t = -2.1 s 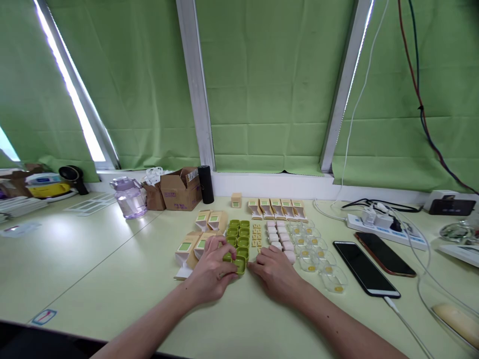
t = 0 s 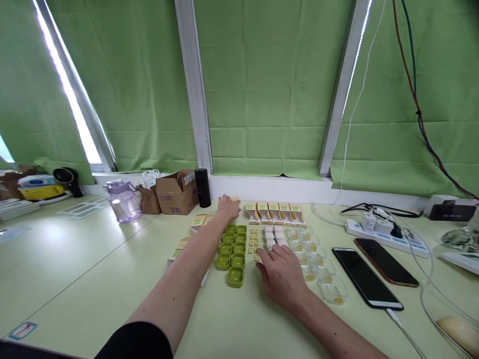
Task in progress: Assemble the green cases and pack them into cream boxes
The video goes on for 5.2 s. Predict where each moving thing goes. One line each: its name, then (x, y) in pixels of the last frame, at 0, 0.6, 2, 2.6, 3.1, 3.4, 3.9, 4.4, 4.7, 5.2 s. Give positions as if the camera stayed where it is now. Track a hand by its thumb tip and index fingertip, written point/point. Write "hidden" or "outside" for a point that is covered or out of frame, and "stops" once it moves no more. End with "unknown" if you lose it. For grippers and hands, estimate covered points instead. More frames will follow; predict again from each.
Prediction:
cream cardboard box with green label: (235, 204) (238, 211) (267, 266) (270, 271) (263, 238) (259, 239) (264, 244) stops
left hand: (241, 211)/(238, 203) (233, 214)/(236, 212) (258, 269)/(271, 254) (274, 293)/(268, 258) (265, 246)/(254, 225) (256, 249)/(255, 230) (255, 252)/(264, 240) (257, 255)/(268, 241) (256, 256)/(266, 238) (255, 256)/(262, 242)
right hand: (262, 261)/(259, 258) (263, 259)/(258, 252) (289, 233)/(284, 220) (285, 237)/(280, 223) (285, 238)/(280, 225) (272, 249)/(272, 229) (270, 254)/(270, 231) (271, 258)/(270, 233) (273, 255)/(271, 234) (287, 246)/(278, 232)

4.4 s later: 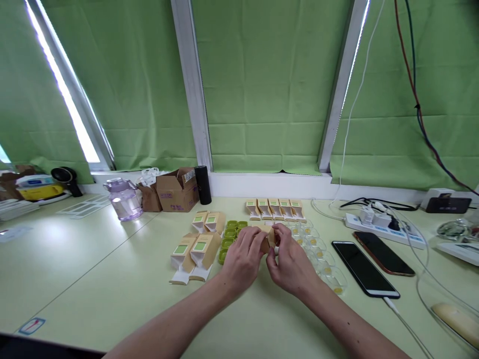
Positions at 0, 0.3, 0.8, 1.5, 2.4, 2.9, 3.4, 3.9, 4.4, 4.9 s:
cream cardboard box with green label: (267, 239) (268, 239) (266, 238) (262, 238) (261, 240) (260, 239) (258, 235) (264, 233) (251, 225) (247, 224)
green case lid: hidden hidden hidden (259, 237) (264, 239) (266, 237) (277, 239) (266, 258) (271, 285) (269, 262)
clear plastic case shell: hidden hidden hidden hidden hidden hidden (274, 249) (264, 268) (264, 270) (267, 276)
left hand: (259, 248)/(269, 234) (257, 250)/(267, 232) (257, 250)/(263, 236) (255, 249)/(260, 225) (255, 251)/(263, 228) (254, 249)/(262, 226) (251, 245)/(259, 224) (252, 244)/(265, 227) (241, 235)/(248, 215) (243, 233)/(244, 212)
right hand: (272, 251)/(271, 227) (274, 248)/(272, 228) (287, 239)/(278, 226) (279, 242)/(266, 230) (269, 243)/(266, 240) (273, 236)/(273, 243) (282, 229)/(281, 234) (264, 243)/(271, 249) (275, 271)/(272, 275) (268, 252)/(267, 257)

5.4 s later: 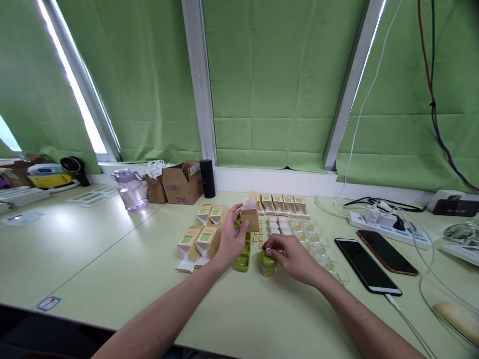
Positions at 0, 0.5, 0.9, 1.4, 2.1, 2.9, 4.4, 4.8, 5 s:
cream cardboard box with green label: (249, 216) (256, 218) (262, 226) (266, 227) (270, 220) (269, 221) stops
left hand: (249, 220)/(243, 205) (251, 220)/(252, 214) (254, 223)/(260, 217) (256, 222)/(257, 213) (266, 237)/(263, 216) (265, 235)/(262, 218) (258, 231)/(263, 221) (262, 230)/(261, 221) (267, 236)/(261, 221)
right hand: (269, 251)/(266, 255) (272, 237)/(271, 237) (271, 232)/(266, 225) (273, 234)/(266, 225) (276, 228)/(271, 224) (271, 230)/(268, 223) (278, 223)/(272, 227) (275, 229)/(269, 227) (277, 227)/(268, 228)

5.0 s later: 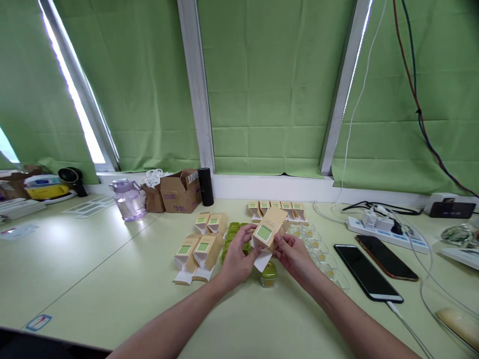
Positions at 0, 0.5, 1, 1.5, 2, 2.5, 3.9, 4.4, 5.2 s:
cream cardboard box with green label: (269, 231) (271, 236) (272, 237) (266, 222) (268, 237) (244, 197) (243, 209) stops
green case lid: (269, 271) (269, 271) (269, 271) (269, 271) (269, 271) (269, 271) (269, 271) (269, 271) (266, 239)
clear plastic case shell: (267, 281) (267, 281) (267, 281) (267, 281) (267, 281) (267, 281) (267, 281) (267, 281) (270, 247)
left hand: (265, 244)/(259, 229) (258, 240)/(258, 225) (259, 235)/(256, 232) (250, 233)/(251, 235) (251, 244)/(255, 239) (234, 208)/(233, 209) (242, 201)/(236, 205) (271, 254)/(270, 239) (267, 248)/(264, 238)
right hand: (275, 235)/(266, 236) (275, 232)/(269, 235) (273, 234)/(271, 241) (275, 236)/(274, 234) (271, 245)/(271, 235) (271, 238)/(273, 237) (271, 239)/(272, 237) (287, 227)/(288, 224) (277, 235)/(275, 232)

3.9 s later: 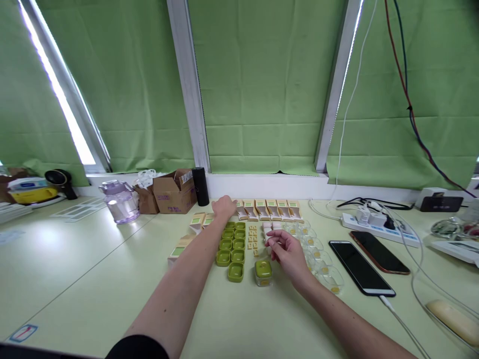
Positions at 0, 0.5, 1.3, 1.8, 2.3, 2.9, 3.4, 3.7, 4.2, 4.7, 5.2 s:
green case lid: (263, 267) (263, 267) (258, 240) (258, 239) (257, 239) (257, 238) (257, 239) (256, 241) (256, 241) (245, 230) (234, 225)
clear plastic case shell: (263, 279) (263, 279) (264, 246) (262, 245) (263, 242) (264, 242) (265, 242) (264, 245) (264, 244) (263, 241) (266, 232)
white rounded insert: hidden hidden hidden hidden hidden hidden hidden hidden hidden (253, 233) (243, 223)
left hand: (237, 201)/(231, 205) (266, 254)/(265, 238) (262, 247)/(259, 237) (250, 231)/(257, 235) (251, 232)/(256, 232) (255, 233)/(254, 231) (255, 235)/(252, 236) (251, 235)/(249, 239) (249, 237)/(248, 242) (243, 226)/(240, 230) (236, 221)/(231, 227)
right hand: (266, 239)/(267, 236) (281, 226)/(282, 223) (271, 235)/(270, 231) (269, 239)/(266, 237) (270, 238)/(269, 233) (264, 244)/(274, 225) (262, 247)/(273, 225) (260, 250)/(268, 227) (261, 251)/(268, 227) (264, 248)/(267, 229) (272, 236)/(270, 235)

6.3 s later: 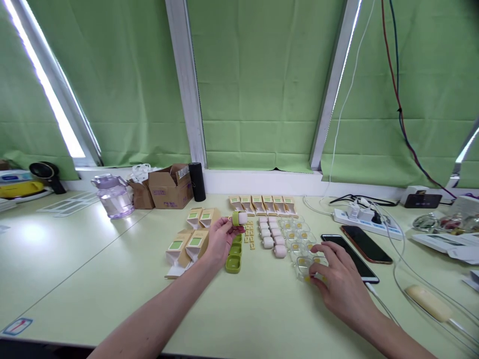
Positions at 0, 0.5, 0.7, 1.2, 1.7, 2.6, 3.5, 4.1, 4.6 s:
green case lid: (236, 218) (239, 221) (242, 223) (250, 229) (262, 225) (256, 226) (254, 231) stops
white rounded insert: (243, 218) (247, 221) (249, 223) (257, 230) (267, 232) (264, 230) (258, 233) stops
left hand: (235, 219)/(231, 221) (240, 222)/(235, 226) (242, 224)/(236, 228) (247, 224)/(242, 232) (238, 218)/(235, 229) (248, 227)/(246, 222) (256, 234)/(257, 225) (255, 237)/(259, 227) (253, 233)/(259, 226)
right hand: (317, 274)/(312, 279) (292, 244)/(279, 229) (269, 232)/(255, 218) (262, 235)/(253, 224) (269, 225)/(265, 226) (259, 232)/(264, 224) (261, 239)/(257, 227) (261, 240)/(252, 226) (261, 239)/(253, 226)

